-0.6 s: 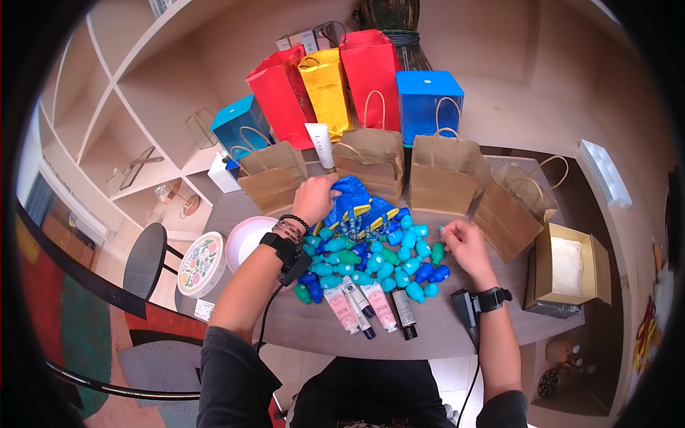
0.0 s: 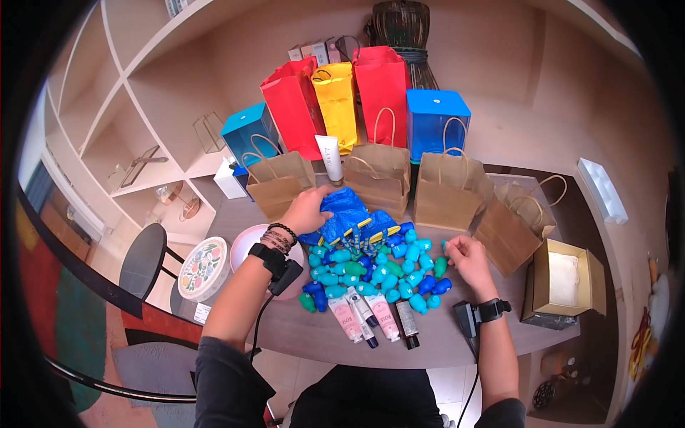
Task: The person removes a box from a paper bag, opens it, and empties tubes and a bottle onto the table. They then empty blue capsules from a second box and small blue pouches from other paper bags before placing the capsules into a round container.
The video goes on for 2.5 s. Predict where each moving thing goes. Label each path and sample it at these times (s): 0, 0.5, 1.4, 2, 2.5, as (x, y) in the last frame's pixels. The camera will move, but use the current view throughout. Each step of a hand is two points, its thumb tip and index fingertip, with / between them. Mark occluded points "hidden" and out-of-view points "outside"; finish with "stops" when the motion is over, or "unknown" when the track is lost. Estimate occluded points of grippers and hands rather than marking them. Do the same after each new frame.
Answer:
left hand: (332, 211)/(331, 194) (326, 217)/(324, 203) (282, 320)/(276, 311) (286, 316)/(281, 311) (286, 316)/(282, 311)

